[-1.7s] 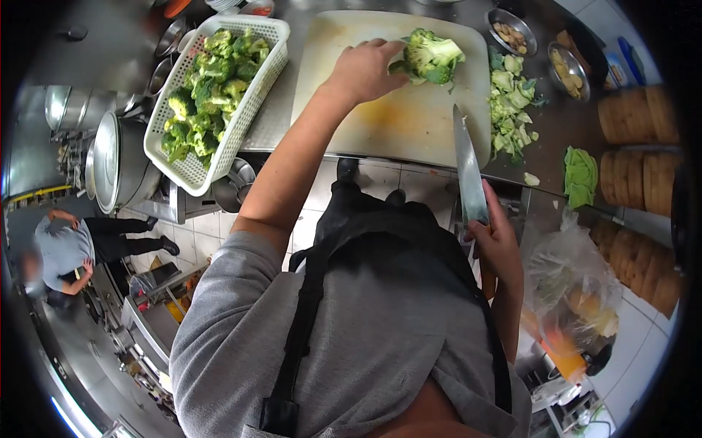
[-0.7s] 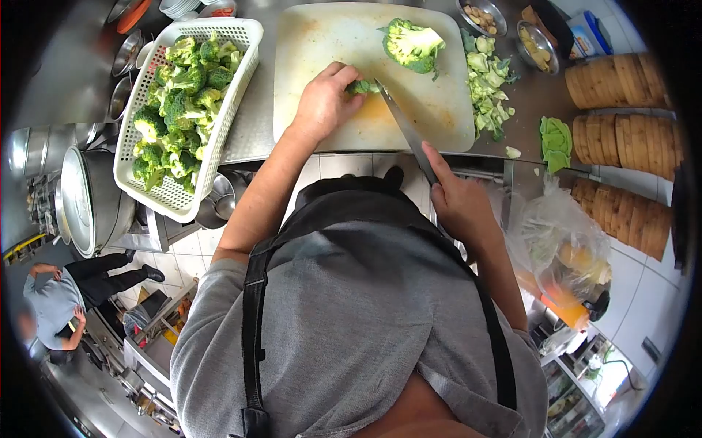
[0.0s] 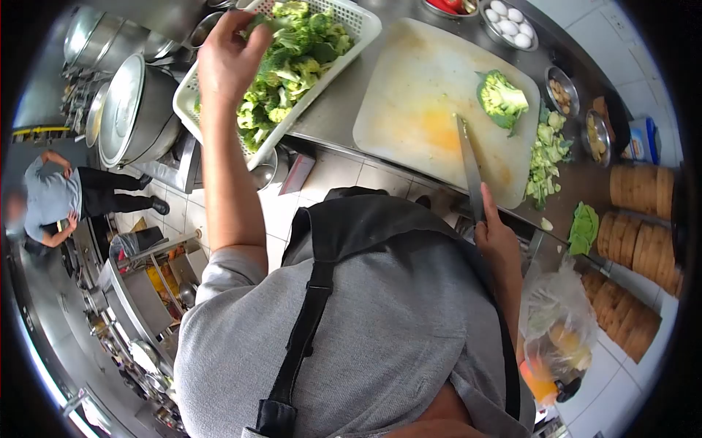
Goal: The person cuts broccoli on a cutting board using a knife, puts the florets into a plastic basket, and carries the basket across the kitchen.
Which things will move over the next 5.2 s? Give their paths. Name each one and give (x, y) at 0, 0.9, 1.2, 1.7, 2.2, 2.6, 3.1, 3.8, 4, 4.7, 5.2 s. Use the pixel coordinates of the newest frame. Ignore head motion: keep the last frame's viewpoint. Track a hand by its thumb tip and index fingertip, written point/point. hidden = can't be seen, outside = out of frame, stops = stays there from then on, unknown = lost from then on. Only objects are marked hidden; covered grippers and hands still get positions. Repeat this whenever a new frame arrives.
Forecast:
kitchen knife with orange handle: (473, 175) (473, 175) (474, 179) (518, 207) (531, 227) (509, 197) (526, 198) (477, 180) (478, 176) (470, 150) (494, 155)
leafy broccoli chunk: (502, 99) (502, 99) (502, 99) (502, 99) (480, 83) (451, 107) (460, 97) (443, 99) (439, 96) (442, 94) (477, 104)
broccoli leaf: hidden hidden hidden hidden hidden (433, 100) (478, 128) (527, 163) stops
left hand: (270, 33)/(259, 19) (230, 10)/(224, 10) (265, 12)/(256, 10) (499, 74)/(489, 41) (457, 102)/(473, 86) (420, 125)/(427, 91) (479, 138)/(490, 120) (435, 115)/(433, 77) (432, 112)/(428, 78) (435, 112)/(431, 79) (434, 109)/(449, 84)
right hand: (482, 227)/(484, 186) (485, 225)/(488, 184) (485, 227)/(489, 185) (502, 250)/(527, 216) (511, 257)/(538, 235) (496, 244)/(519, 211) (510, 240)/(534, 209) (479, 238)/(482, 198) (480, 231)/(482, 192) (473, 206)/(476, 159) (512, 191)/(499, 152)

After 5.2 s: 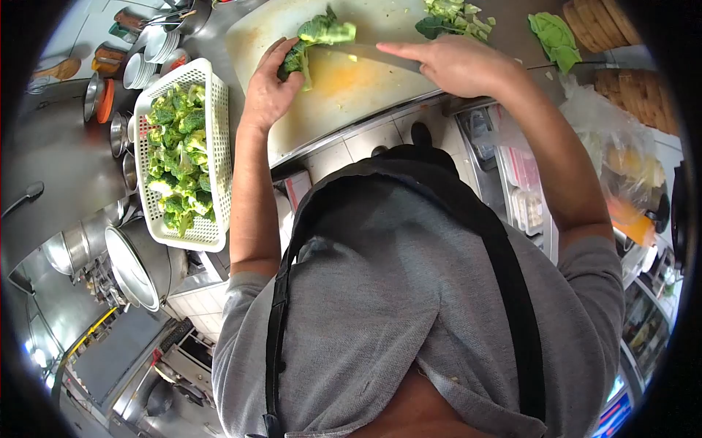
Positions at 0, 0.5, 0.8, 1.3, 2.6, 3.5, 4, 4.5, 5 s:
kitchen knife with orange handle: (378, 54) (357, 93) (342, 100) (345, 101) (346, 109) (345, 108) (368, 110) (367, 96) (356, 86)
leafy broccoli chunk: (326, 31) (349, 17) stops
small broccoli floret: hidden hidden hidden (267, 91) (276, 112) (274, 116) hidden hidden hidden
broad broccoli floret: (295, 62) (280, 68) (281, 67) (281, 60) (281, 60) (281, 60) (281, 60) (292, 61) (293, 61)
left hand: (298, 73)/(291, 41) (277, 85)/(261, 64) (278, 83)/(262, 64) (261, 92)/(256, 73) (289, 124)/(262, 116) (279, 126)/(261, 123) (219, 98)/(190, 89) (289, 77)/(275, 58) (289, 77)/(275, 58)
right hand: (429, 66)/(381, 46) (415, 122)/(375, 87) (400, 136)/(361, 100) (390, 118)/(348, 91) (413, 143)/(365, 104) (405, 134)/(365, 101) (426, 141)/(386, 104) (430, 136)/(389, 97) (423, 121)/(377, 84)

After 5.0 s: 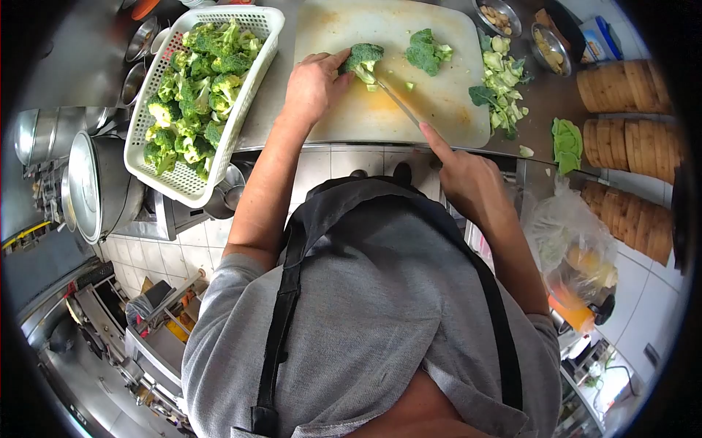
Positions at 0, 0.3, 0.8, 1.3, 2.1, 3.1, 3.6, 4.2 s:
kitchen knife with orange handle: (410, 115) (404, 107) (425, 133) (422, 134) (386, 125) (425, 127) (412, 118) (440, 126)
long-stemmed broccoli floret: hidden hidden (324, 51) (307, 67) (252, 64) hidden hidden hidden
broad broccoli floret: (363, 62) (368, 68) (375, 61) (375, 61) (375, 61) (372, 65) (373, 65) (386, 62)
left hand: (350, 74)/(347, 50) (352, 83)/(353, 60) (318, 61)/(311, 45) (308, 77)/(291, 70) (261, 72)/(233, 63) (363, 77)/(355, 59) (364, 79)/(355, 63) (311, 46)/(321, 54)
right hand: (450, 169)/(429, 123) (448, 159)/(421, 116) (457, 181)/(444, 137) (455, 187)/(443, 141) (429, 172)/(404, 132) (457, 184)/(445, 135) (445, 173)/(428, 127) (468, 181)/(460, 134)

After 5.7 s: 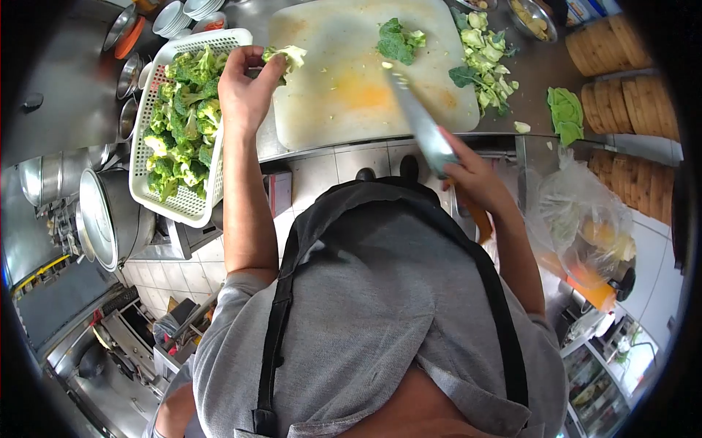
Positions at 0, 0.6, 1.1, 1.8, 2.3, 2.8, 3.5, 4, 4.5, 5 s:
kitchen knife with orange handle: (424, 131) (492, 126) (478, 106) (450, 126) (443, 125) (455, 113) (459, 94) (456, 110) (484, 105) (447, 122)
leafy broccoli chunk: (399, 42) (399, 42) (403, 39) (384, 64) (384, 59) (387, 51) (393, 53) (388, 54) (398, 56) (388, 57)
broad broccoli floret: (285, 58) (144, 130) hidden hidden hidden hidden hidden hidden hidden hidden
left hand: (279, 55)/(266, 52) (155, 111)/(133, 113) (411, 53)/(380, 15) (366, 77)/(377, 36) (380, 74)/(370, 39) (392, 48)/(375, 44) (392, 56)/(376, 45) (388, 65)/(377, 57) (399, 70)/(383, 42) (373, 60)/(374, 39)
right hand: (448, 169)/(438, 130) (501, 157)/(502, 121) (486, 146)/(492, 104) (474, 176)/(467, 131) (468, 185)/(460, 139) (475, 173)/(472, 137) (464, 147)/(467, 117) (473, 171)/(473, 135) (485, 155)/(489, 124) (468, 183)/(465, 143)

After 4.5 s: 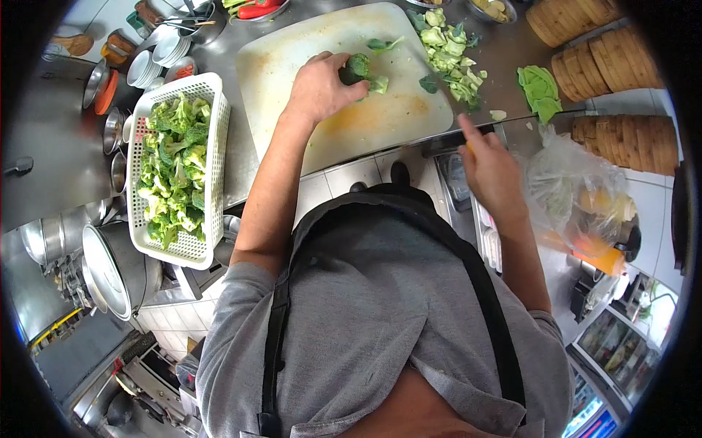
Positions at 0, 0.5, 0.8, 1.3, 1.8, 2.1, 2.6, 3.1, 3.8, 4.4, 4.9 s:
kitchen knife with orange handle: (452, 104) (418, 130) (409, 129) (397, 118) (408, 126) (392, 136) (386, 128) (382, 127) (432, 101) (390, 103) (426, 89)
leafy broccoli chunk: (362, 72) (353, 74) (354, 73) (355, 73) (333, 102) (333, 102) (336, 103) (221, 102) hidden hidden hidden
small broccoli floret: hidden hidden hidden hidden (376, 57) (376, 57) (376, 57) (376, 57) (377, 55) (346, 77) (328, 64)
left hand: (364, 86)/(345, 62) (339, 82)/(336, 60) (340, 81)/(337, 61) (339, 83)/(336, 62) (329, 116)/(319, 95) (331, 113)/(319, 96) (329, 114)/(323, 96) (205, 122)/(227, 96) (367, 67)/(358, 48) (339, 89)/(334, 70) (317, 76)/(308, 67)
right hand: (463, 153)/(461, 122) (449, 185)/(439, 146) (442, 179)/(430, 144) (432, 168)/(418, 134) (439, 175)/(432, 138) (426, 182)/(413, 144) (425, 164)/(409, 130) (422, 171)/(409, 136) (464, 156)/(460, 117) (423, 141)/(408, 107) (433, 138)/(422, 104)

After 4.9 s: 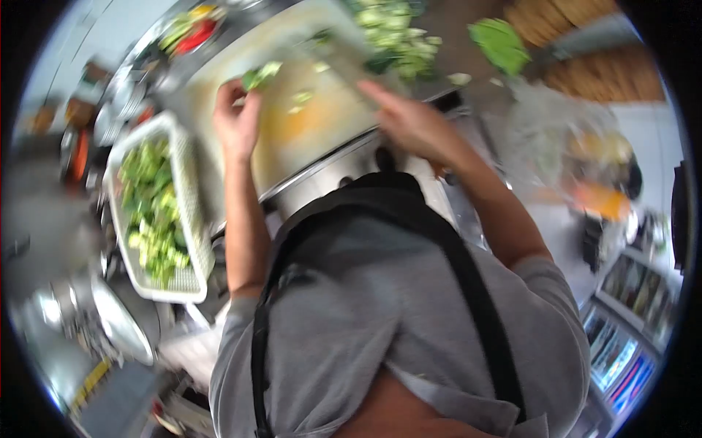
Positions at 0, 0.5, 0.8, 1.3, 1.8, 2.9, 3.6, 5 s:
kitchen knife with orange handle: (353, 72) (338, 82) (327, 29) (310, 42) (280, 35) hidden hidden hidden
white plastic basket of florets: (157, 208) (157, 208) (157, 208) (157, 208) (153, 219) (165, 229) (169, 210) (308, 344)
small broccoli floret: (259, 77) (131, 200) hidden hidden hidden hidden hidden hidden
left hand: (254, 90)/(245, 83) (146, 192)/(133, 198) (134, 232)/(117, 244) (152, 228)/(133, 234) (181, 282)/(170, 284) (158, 288)/(148, 293) (178, 288)/(182, 287) (363, 358)/(367, 354)
right hand: (382, 119)/(362, 87) (376, 94)/(359, 70) (380, 57)/(363, 31) (337, 36)/(320, 17) (217, 105)/(192, 103) (126, 242)/(123, 231) (158, 134)/(159, 132) (247, 334)/(247, 330)

